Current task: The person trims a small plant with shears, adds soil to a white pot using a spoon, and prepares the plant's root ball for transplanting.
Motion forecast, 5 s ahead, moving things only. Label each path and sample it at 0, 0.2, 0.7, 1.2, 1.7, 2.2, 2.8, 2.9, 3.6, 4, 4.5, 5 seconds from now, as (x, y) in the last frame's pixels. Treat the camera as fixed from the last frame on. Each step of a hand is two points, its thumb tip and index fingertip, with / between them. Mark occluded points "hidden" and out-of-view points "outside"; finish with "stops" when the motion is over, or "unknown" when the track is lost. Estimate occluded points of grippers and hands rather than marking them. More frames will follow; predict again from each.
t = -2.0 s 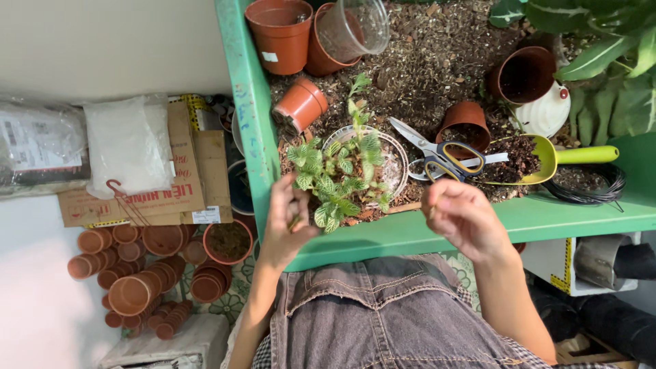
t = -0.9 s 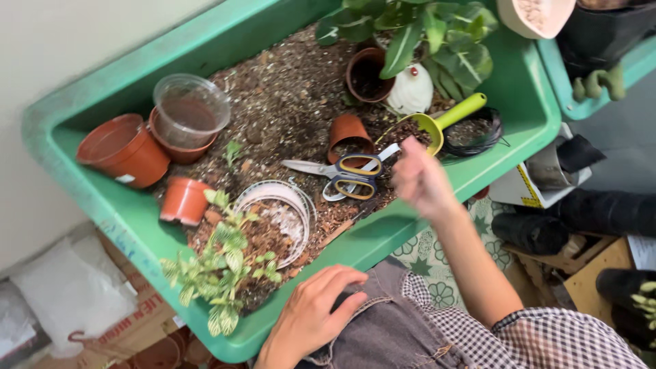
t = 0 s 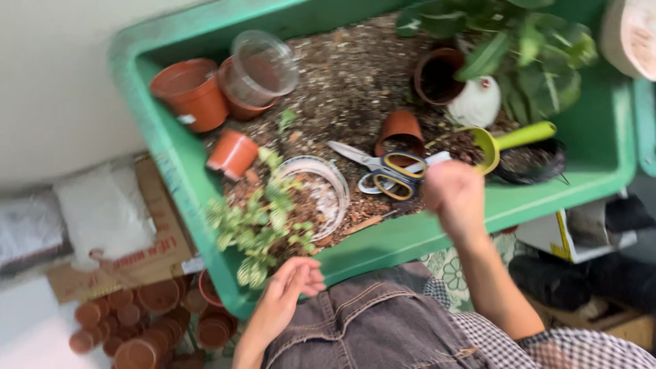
nerve plant with large root ball: (264, 223) (264, 223) (264, 223) (264, 223) (273, 235) (288, 222) (296, 227) (294, 230) (333, 217) (328, 207) (309, 205) (319, 207)
left hand: (306, 266)/(318, 264) (284, 259)/(316, 266) (198, 312)/(216, 317) (177, 269)/(150, 274) (291, 274)/(262, 253) (314, 239)/(271, 209) (323, 251)/(317, 225) (326, 249)/(320, 219) (323, 256)/(311, 199) (334, 236)/(305, 181) (318, 228)/(320, 215) (327, 231)/(304, 186)
right hand: (428, 178)/(431, 197) (288, 325)/(309, 304) outside/(244, 367) (335, 307)/(322, 290) (320, 185)/(306, 171) (328, 212)/(312, 197) (344, 229)/(331, 206) (346, 230)/(339, 208) (353, 214)/(346, 178) (355, 196)/(356, 174) (345, 223)/(322, 184) (344, 207)/(344, 188)

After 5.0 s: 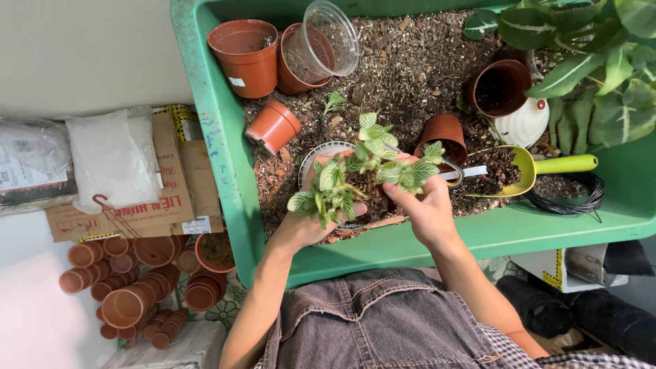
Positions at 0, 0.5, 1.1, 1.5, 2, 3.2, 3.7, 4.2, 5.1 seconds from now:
nerve plant with large root ball: (364, 182) (363, 186) (364, 197) (361, 196) (352, 182) (339, 191) (335, 190) (331, 190) (332, 202)
left hand: (365, 209)/(349, 158) (365, 211)/(345, 158) (334, 227)/(360, 160) (347, 229)/(346, 168) (337, 197)/(322, 169) (347, 220)/(314, 195) (329, 217)/(318, 206) (337, 216)/(310, 203) (337, 221)/(290, 211)
right hand: (385, 188)/(388, 169) (380, 189)/(391, 181) (373, 187)/(378, 175) (376, 185)/(380, 178) (374, 167)/(376, 160) (353, 193)/(360, 177) (348, 185)/(353, 168) (348, 187)/(354, 171) (346, 201)/(352, 188)

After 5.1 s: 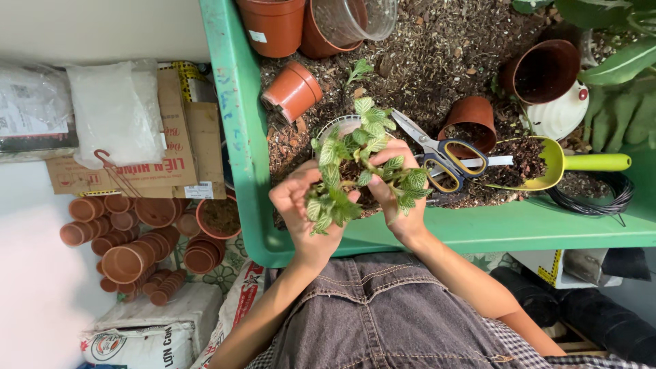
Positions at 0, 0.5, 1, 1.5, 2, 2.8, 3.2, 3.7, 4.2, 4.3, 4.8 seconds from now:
nerve plant with large root ball: (357, 174) (367, 168) (368, 174) (374, 177) (392, 183) (394, 197) (394, 203) (396, 204) (404, 201) (406, 202) (413, 203)
left hand: (358, 196)/(309, 181) (349, 213)/(356, 141) (363, 200)/(358, 154) (375, 196)/(367, 160) (389, 220)/(387, 141) (377, 212)/(375, 181) (383, 231)/(383, 201) (380, 239)/(375, 209) (385, 229)/(380, 204) (387, 229)/(381, 206) (394, 233)/(388, 204)
right hand: (369, 176)/(377, 162) (373, 182)/(381, 174) (380, 176)/(388, 163) (382, 176)/(384, 167) (411, 158)/(407, 146) (419, 166)/(415, 158) (441, 170)/(439, 160) (415, 204)/(435, 138) (418, 192)/(436, 134) (430, 194)/(435, 134) (417, 175)/(403, 163)

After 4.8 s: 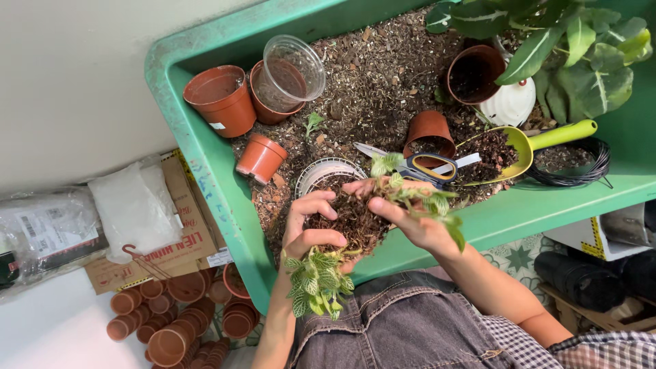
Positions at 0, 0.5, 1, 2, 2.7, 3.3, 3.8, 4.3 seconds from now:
nerve plant with large root ball: (336, 241) (345, 241) (347, 255) (329, 227) (319, 224) stops
small nerve plant division: hidden hidden (403, 153) (422, 122) (415, 165) (449, 208) (439, 200) (457, 198)
left hand: (362, 261)/(343, 239) (368, 259)/(353, 241) (373, 273)/(353, 252) (347, 241)/(335, 206) (313, 266)/(276, 211) (436, 214)/(420, 194) (416, 193)/(418, 186) (434, 211)/(431, 199)
right hand: (370, 203)/(356, 195) (388, 164)/(372, 166) (391, 146)/(374, 146) (402, 117)/(409, 111) (395, 163)/(406, 155) (435, 214)/(429, 195) (440, 213)/(440, 187) (440, 190)/(425, 169)

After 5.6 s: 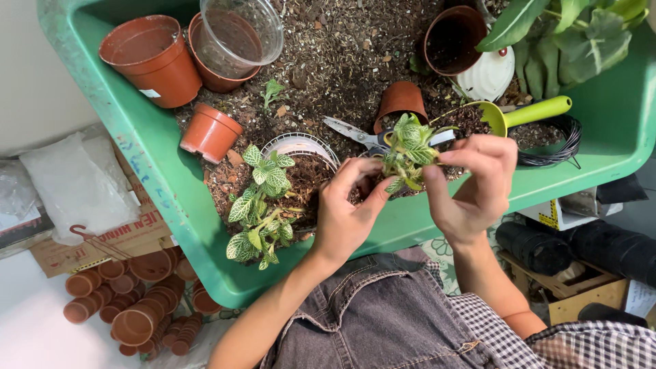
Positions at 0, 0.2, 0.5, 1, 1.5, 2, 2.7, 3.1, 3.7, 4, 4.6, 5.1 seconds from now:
nerve plant with large root ball: (275, 203) (275, 203) (275, 203) (275, 203) (275, 203) (275, 203) (275, 203) (275, 203) (314, 184) (388, 123) (413, 70) (346, 136)
small nerve plant division: (398, 162) (398, 162) (402, 163) (407, 172) (413, 177) (385, 225) (343, 262) (120, 360) (237, 231) (249, 132) (346, 24) (346, 24)
left hand: (392, 182)/(385, 168) (396, 184)/(383, 174) (395, 186)/(383, 177) (394, 193)/(385, 184) (397, 198)/(387, 193) (381, 248)/(366, 245) (345, 304)/(325, 259) (169, 328)/(158, 300) (243, 246)/(233, 227) (258, 172)/(239, 129) (348, 43)/(323, 10) (363, 186)/(351, 108)
right hand: (427, 162)/(453, 140) (415, 165)/(418, 149) (413, 173)/(415, 154) (420, 178)/(424, 170) (430, 183)/(422, 177) (428, 160)/(431, 155) (381, 328)/(369, 244) (316, 229)/(311, 162) (314, 198)/(309, 161) (375, 149)/(378, 105) (408, 87)/(421, 63) (356, 161)/(366, 106)

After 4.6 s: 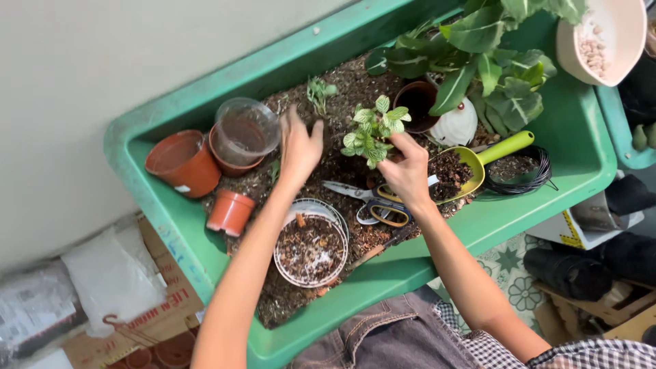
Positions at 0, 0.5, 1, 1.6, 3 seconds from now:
nerve plant with large root ball: (374, 141) (323, 210) (323, 221) (355, 222) (413, 239)
left hand: (322, 124)/(297, 103) (347, 245)/(326, 184) (357, 264)/(306, 204) (372, 258)/(312, 202) (365, 231)/(389, 219)
right hand: (376, 152)/(382, 133) (337, 225)/(338, 181) (344, 252)/(334, 200) (355, 240)/(351, 204) (403, 246)/(413, 222)

